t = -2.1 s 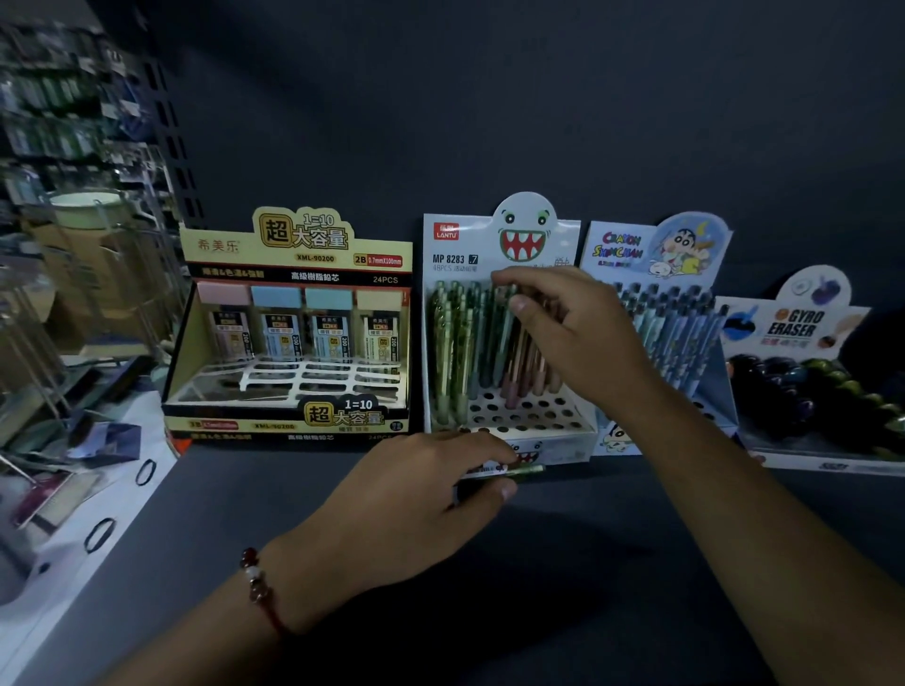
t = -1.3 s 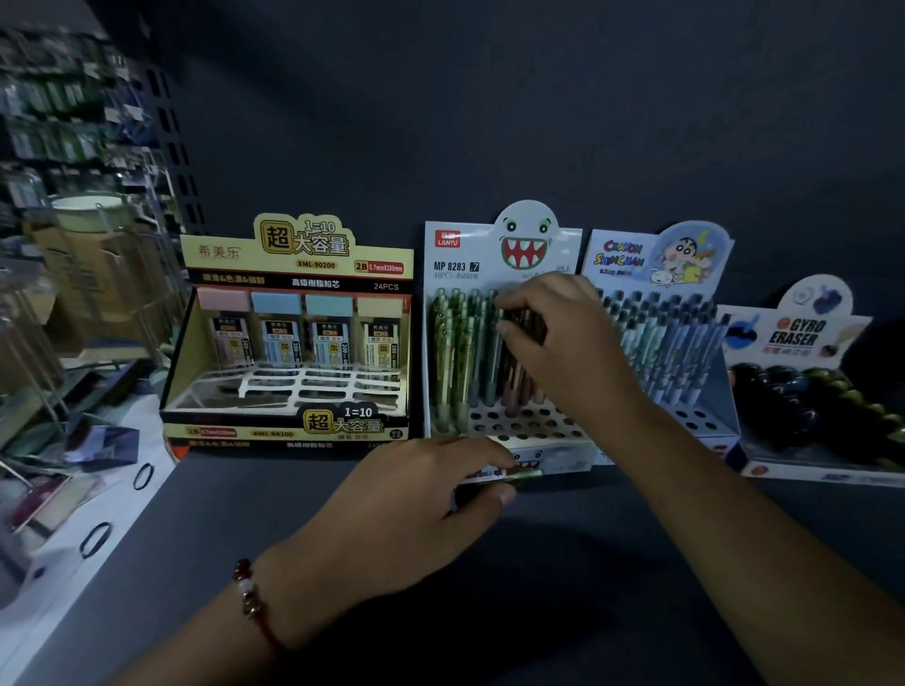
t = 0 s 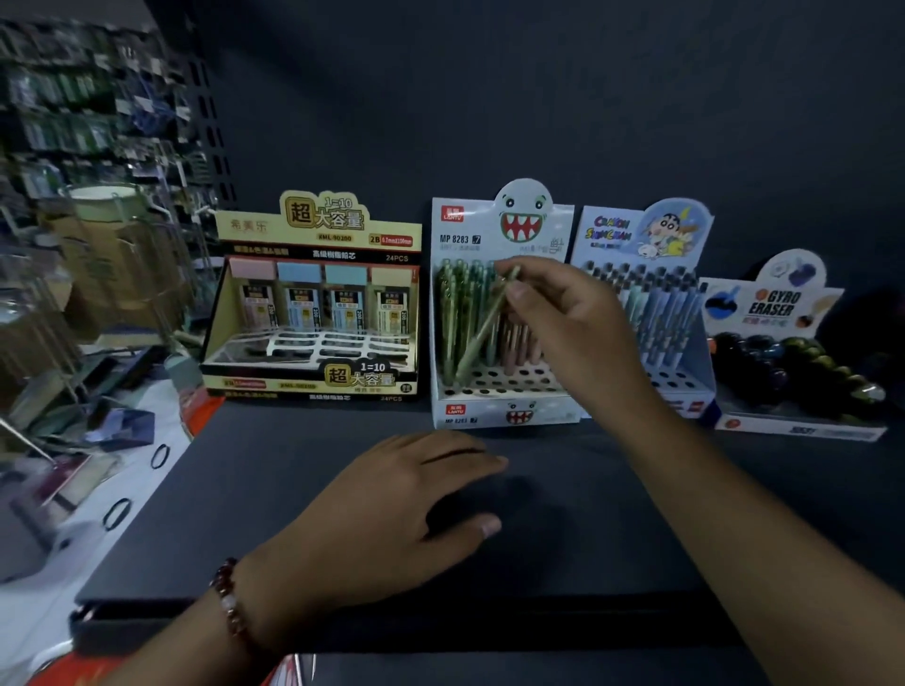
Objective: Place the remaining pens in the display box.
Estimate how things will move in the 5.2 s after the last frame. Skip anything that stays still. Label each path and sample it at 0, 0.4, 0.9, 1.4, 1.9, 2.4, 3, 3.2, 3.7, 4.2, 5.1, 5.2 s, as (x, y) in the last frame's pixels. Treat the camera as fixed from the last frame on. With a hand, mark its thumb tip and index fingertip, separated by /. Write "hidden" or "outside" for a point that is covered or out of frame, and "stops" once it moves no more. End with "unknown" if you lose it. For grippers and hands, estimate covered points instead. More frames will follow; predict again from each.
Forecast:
light green pen: (485, 325) (454, 340) (471, 347) hidden hidden hidden hidden hidden hidden hidden hidden hidden
right hand: (515, 283)/(495, 264) (466, 306)/(451, 291) (538, 377)/(523, 342) unknown

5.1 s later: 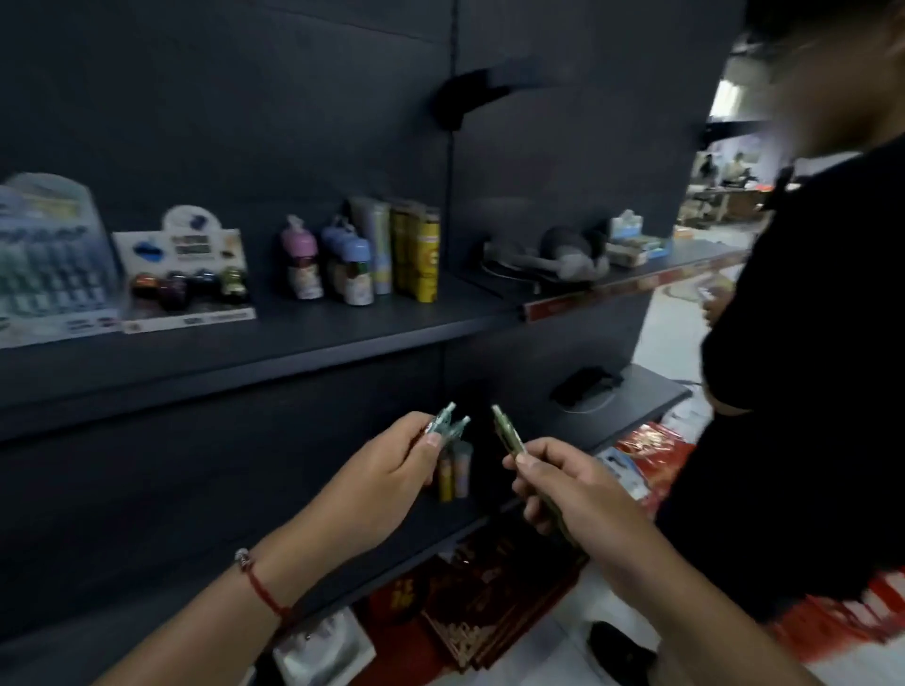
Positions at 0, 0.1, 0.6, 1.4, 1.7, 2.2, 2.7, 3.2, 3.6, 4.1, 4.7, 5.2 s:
light green pen: (526, 460) (441, 446) (1, 367) outside outside outside outside outside outside hidden hidden hidden
teal pen: (440, 421) (351, 409) outside outside outside outside outside outside outside outside outside outside
teal pen: (454, 431) (359, 417) outside outside outside outside outside outside outside outside stops
left hand: (439, 429)/(447, 463) (353, 421)/(364, 437) outside outside outside outside outside outside outside outside outside outside
right hand: (519, 458)/(501, 473) (428, 432)/(413, 452) outside outside outside outside outside outside outside outside outside outside

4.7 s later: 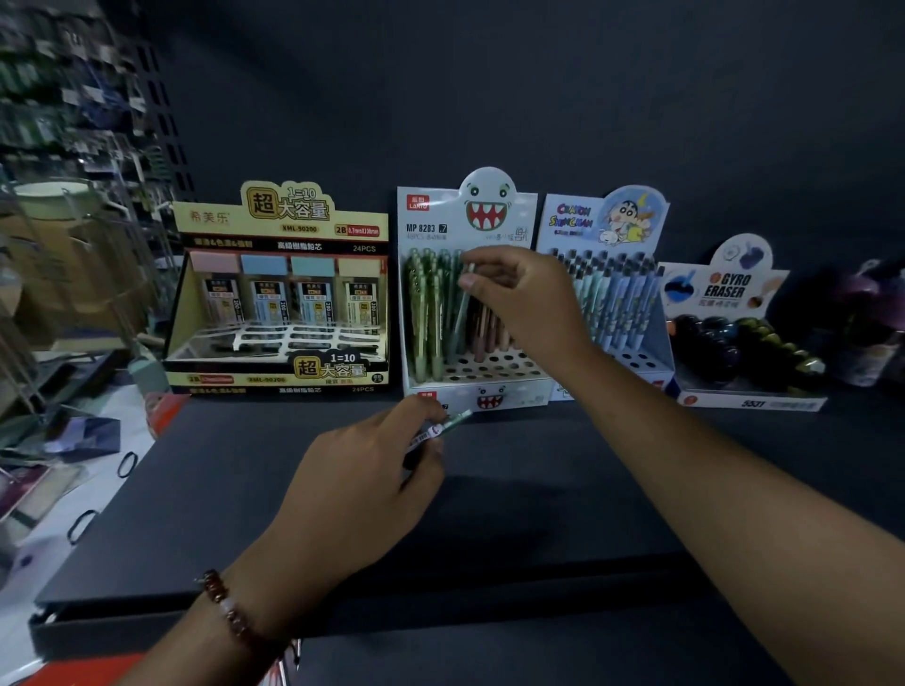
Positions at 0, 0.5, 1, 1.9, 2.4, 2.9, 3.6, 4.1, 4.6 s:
teal pen: (431, 431) (436, 432) (434, 431) (535, 352) (483, 318) (467, 316) hidden hidden hidden
left hand: (437, 446)/(446, 418) (441, 450)/(450, 421) (440, 442)/(453, 414) (477, 482)/(485, 424) (474, 482)/(478, 425) (468, 480)/(477, 426) (547, 522)/(558, 467) unknown
right hand: (467, 275)/(466, 254) (453, 285)/(455, 258) (477, 298)/(486, 247) (579, 315)/(564, 307) (501, 283)/(486, 271) (477, 279)/(464, 280) (660, 495)/(635, 438) unknown

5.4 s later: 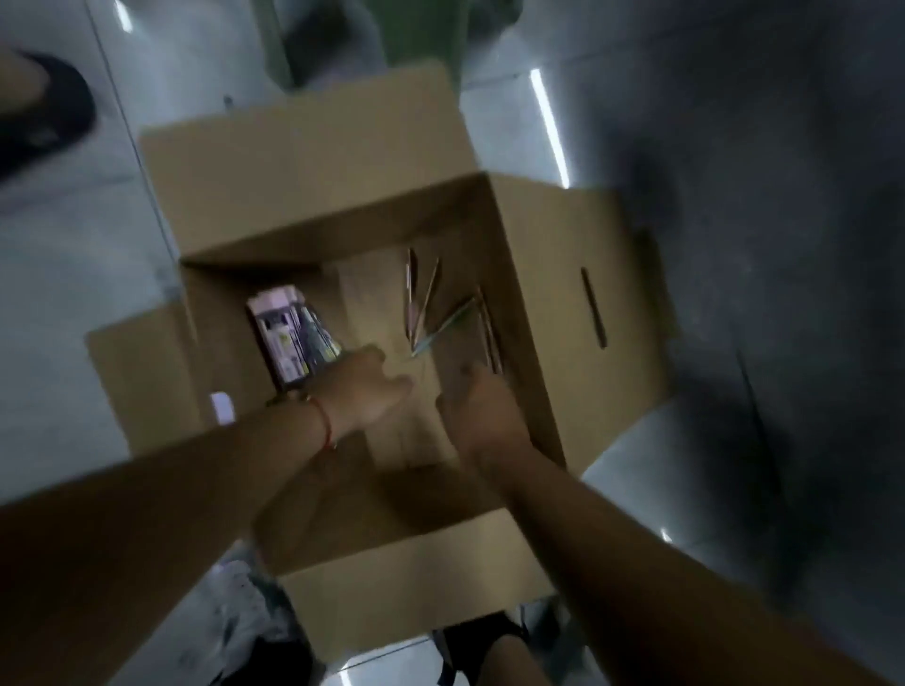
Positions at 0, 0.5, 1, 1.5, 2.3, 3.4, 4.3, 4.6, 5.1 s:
pink pen: (485, 339) (472, 348) (414, 403) hidden hidden hidden hidden hidden hidden
pink pen: (426, 301) (421, 286) (333, 391) hidden hidden hidden hidden hidden hidden
brown pen: (410, 294) (411, 286) (319, 376) hidden hidden hidden hidden hidden hidden
left hand: (418, 377)/(386, 368) (422, 305)/(409, 310) (345, 426)/(344, 412) unknown
right hand: (443, 398)/(462, 376) (460, 391)/(459, 391) (434, 443)/(412, 432) unknown

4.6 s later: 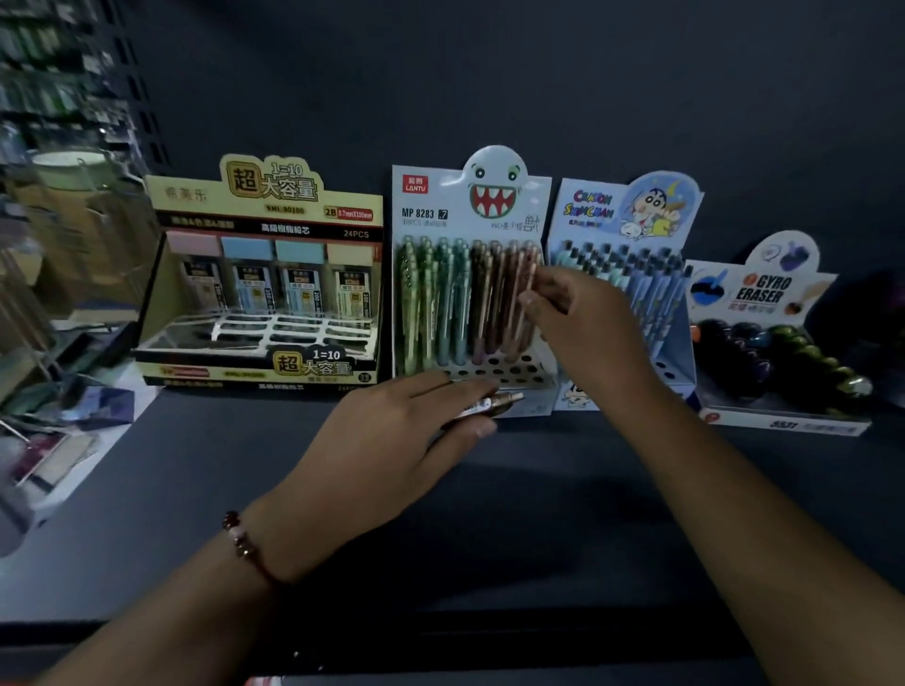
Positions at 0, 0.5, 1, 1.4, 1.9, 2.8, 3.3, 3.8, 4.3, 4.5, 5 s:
pink pen: (488, 410) (480, 405) (587, 367) (587, 298) (623, 293) (537, 318) (535, 326) hidden hidden hidden hidden
brown pen: (484, 403) (442, 353) (469, 407) (474, 428) (479, 430) (476, 430) (491, 429) (586, 380) (518, 315) (509, 314) (500, 312)
left hand: (488, 416)/(497, 375) (450, 366)/(482, 349) (464, 414)/(487, 407) (476, 435)/(501, 414) (478, 436)/(497, 424) (479, 437)/(500, 423) (498, 449)/(530, 401) (475, 504)/(490, 447) (472, 491)/(481, 413) stops
right hand: (524, 293)/(534, 260) (508, 354)/(487, 356) (588, 327)/(569, 300) (583, 269)/(603, 251) (649, 257)/(669, 257) (537, 302)/(545, 288) (503, 415)/(505, 407) (639, 344)/(643, 324) (531, 291)/(533, 258) (516, 288)/(519, 257) (503, 292)/(510, 259)

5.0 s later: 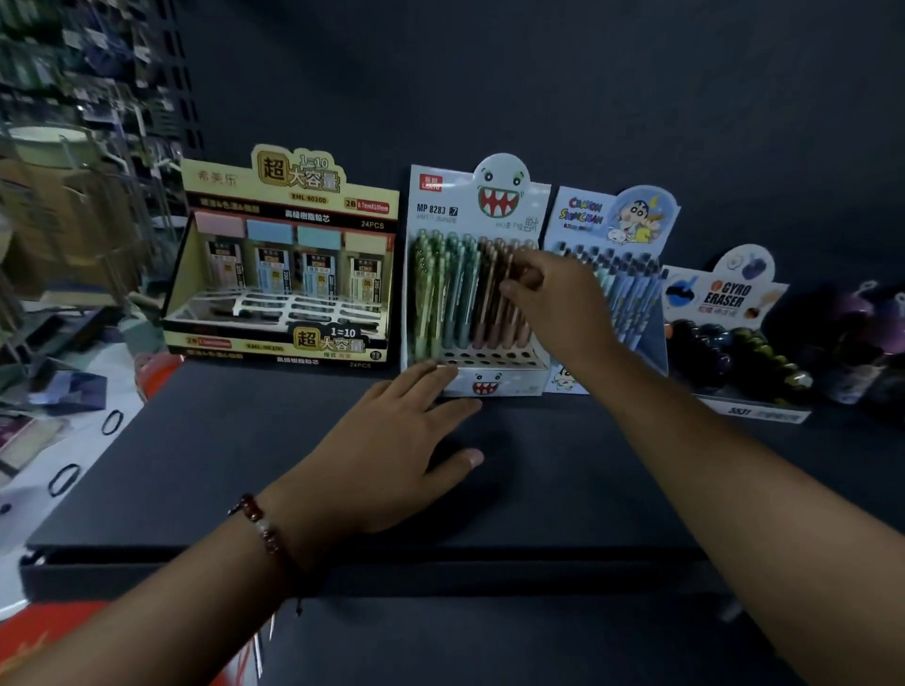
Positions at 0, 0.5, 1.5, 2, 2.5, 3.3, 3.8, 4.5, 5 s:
teal pen: hidden hidden hidden outside outside hidden hidden (885, 658) (536, 425)
pink pen: hidden hidden hidden hidden outside hidden hidden (743, 471) (558, 287)
left hand: (483, 449)/(485, 388) outside/(759, 660) unknown
right hand: (505, 284)/(512, 255) outside/(855, 659) unknown

